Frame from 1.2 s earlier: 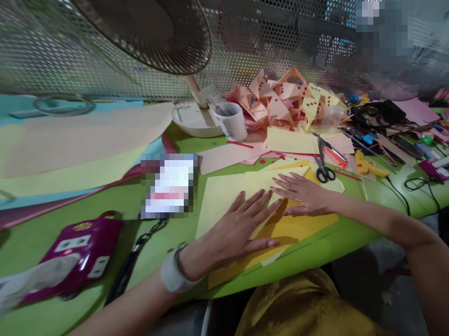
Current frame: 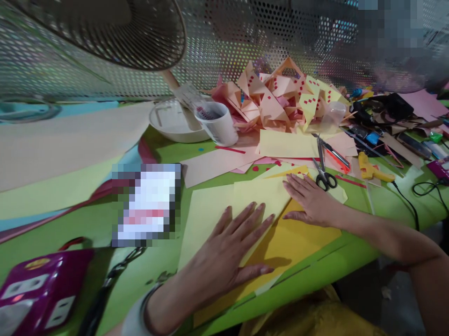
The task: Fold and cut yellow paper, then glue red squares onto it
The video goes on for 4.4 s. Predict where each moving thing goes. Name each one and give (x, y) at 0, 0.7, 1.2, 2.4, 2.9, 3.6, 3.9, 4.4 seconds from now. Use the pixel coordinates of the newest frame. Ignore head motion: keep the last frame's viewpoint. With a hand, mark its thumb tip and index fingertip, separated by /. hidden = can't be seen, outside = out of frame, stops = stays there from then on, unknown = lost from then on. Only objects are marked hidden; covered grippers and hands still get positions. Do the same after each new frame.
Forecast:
left hand: (268, 269)/(275, 219) (268, 272)/(275, 219) (270, 274)/(275, 218) (263, 232)/(255, 195) (262, 232)/(255, 195) (260, 231)/(254, 194) (260, 231)/(253, 195) (254, 215)/(256, 194)
right hand: (283, 220)/(282, 184) (285, 216)/(288, 180) (287, 212)/(286, 181) (289, 212)/(288, 181) (287, 213)/(288, 181) (285, 220)/(284, 182) (288, 210)/(294, 173) (291, 204)/(293, 169)

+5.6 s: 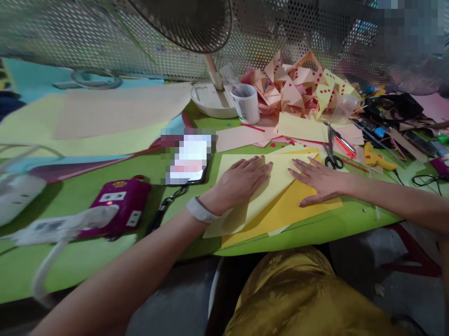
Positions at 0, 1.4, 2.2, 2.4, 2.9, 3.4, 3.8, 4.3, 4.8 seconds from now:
pale yellow paper sheet: (254, 185) (255, 184) (257, 180) (255, 177) (293, 157) (253, 159) (267, 168) (270, 171) (270, 175)
left hand: (266, 176)/(271, 166) (265, 172)/(270, 157) (249, 154)/(255, 140) (245, 151)/(252, 137) (206, 126)/(208, 106) (248, 148)/(251, 145) (257, 162)/(260, 158) (259, 166)/(260, 165) (259, 167)/(260, 168)
right hand: (300, 208)/(288, 172) (287, 193)/(278, 190) (283, 193)/(281, 190) (285, 190)/(281, 187) (332, 94)/(325, 94) (292, 158)/(294, 154) (301, 148)/(303, 147) (302, 163)/(305, 162) (303, 164)/(306, 164)

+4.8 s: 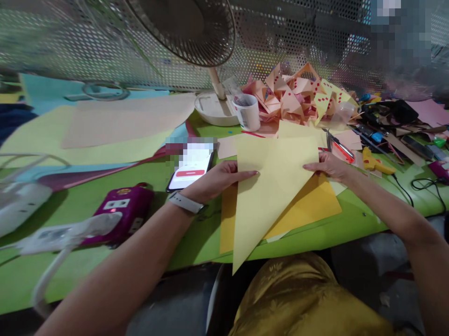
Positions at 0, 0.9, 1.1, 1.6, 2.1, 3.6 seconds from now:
pale yellow paper sheet: (271, 181) (269, 194) (270, 199) (269, 205) (267, 192) (271, 174)
left hand: (260, 173)/(261, 174) (242, 182)/(244, 183) (243, 174)/(255, 168) (260, 195)/(265, 192) (262, 179)/(267, 171) (266, 155)/(251, 168)
right hand: (303, 170)/(306, 169) (325, 171)/(314, 177) (326, 175)/(311, 184) (322, 178)/(301, 178) (289, 170)/(292, 171) (296, 158)/(294, 160)

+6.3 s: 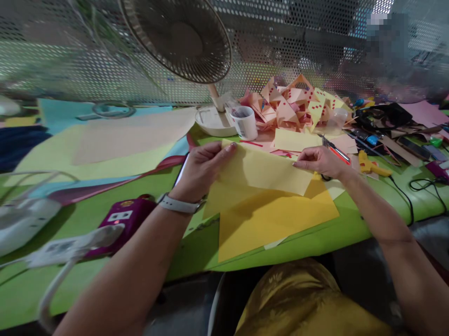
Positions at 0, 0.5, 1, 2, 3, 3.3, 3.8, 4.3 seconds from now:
pale yellow paper sheet: (260, 174) (264, 152) (272, 178) (274, 179) stops
left hand: (237, 148)/(236, 155) (238, 158)/(239, 151) (255, 204)/(271, 201) (284, 198)/(288, 174) (283, 200)/(293, 179) (283, 201)/(294, 181) (282, 202)/(295, 185) (282, 201)/(297, 187)
right hand: (293, 166)/(297, 168) (317, 143)/(313, 146) (319, 173)/(307, 170) (305, 178)/(303, 175) (299, 177)/(296, 172) (300, 180)/(298, 175) (302, 183)/(305, 181) (309, 185)/(313, 184)

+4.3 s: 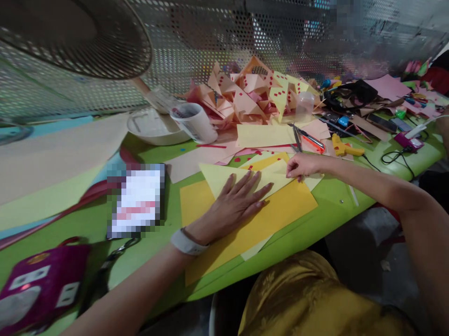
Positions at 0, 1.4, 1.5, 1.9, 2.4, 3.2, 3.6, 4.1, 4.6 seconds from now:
left hand: (260, 203)/(272, 184) (264, 214)/(275, 192) (264, 214)/(275, 192) (264, 215)/(275, 192) (265, 215)/(276, 193) (267, 216)/(276, 192) (270, 219)/(277, 191) (270, 225)/(276, 194) (227, 249)/(245, 216)
right hand: (287, 179)/(291, 178) (275, 188)/(284, 186) (275, 191)/(283, 188) (276, 194)/(285, 189) (286, 188)/(295, 179) (276, 191)/(289, 182) (281, 191)/(290, 181) stops

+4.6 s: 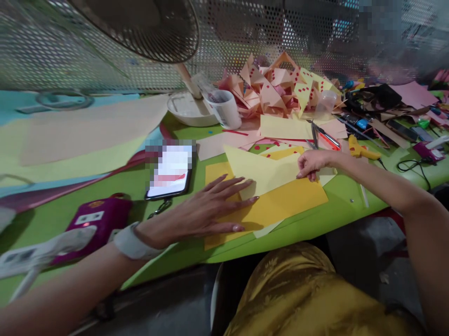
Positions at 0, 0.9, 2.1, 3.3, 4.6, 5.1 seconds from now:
pale yellow paper sheet: (264, 171) (265, 168) (247, 164) (250, 180) (243, 174) (245, 175)
orange and black utility knife: (329, 139) (329, 139) (329, 139) (327, 136) (310, 170) (308, 174)
left hand: (239, 226)/(258, 200) (271, 206)/(285, 181) (271, 196)/(279, 169) (258, 177)/(265, 177) (263, 183)/(274, 168) (265, 190)/(276, 174)
right hand: (295, 183)/(304, 174) (296, 180)/(299, 169) (288, 173)/(294, 171) (331, 144)/(331, 135) (312, 178)/(319, 169) (313, 178)/(308, 169)

